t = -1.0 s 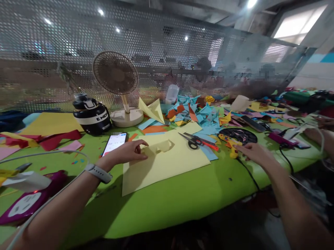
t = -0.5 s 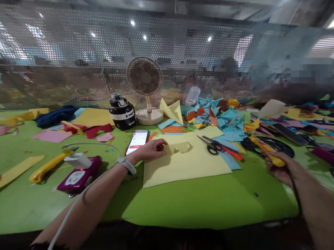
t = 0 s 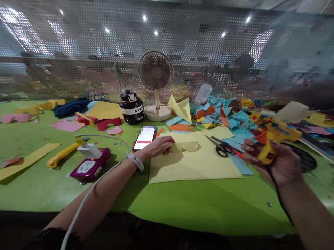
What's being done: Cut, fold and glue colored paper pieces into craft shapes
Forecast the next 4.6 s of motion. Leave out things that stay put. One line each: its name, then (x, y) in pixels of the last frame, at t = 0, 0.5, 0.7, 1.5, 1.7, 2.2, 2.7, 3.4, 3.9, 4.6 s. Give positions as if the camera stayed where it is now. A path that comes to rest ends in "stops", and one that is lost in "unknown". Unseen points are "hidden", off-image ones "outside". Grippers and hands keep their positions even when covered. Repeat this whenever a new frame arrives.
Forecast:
yellow hot glue gun: (225, 150) (199, 144) (198, 148) (197, 149) stops

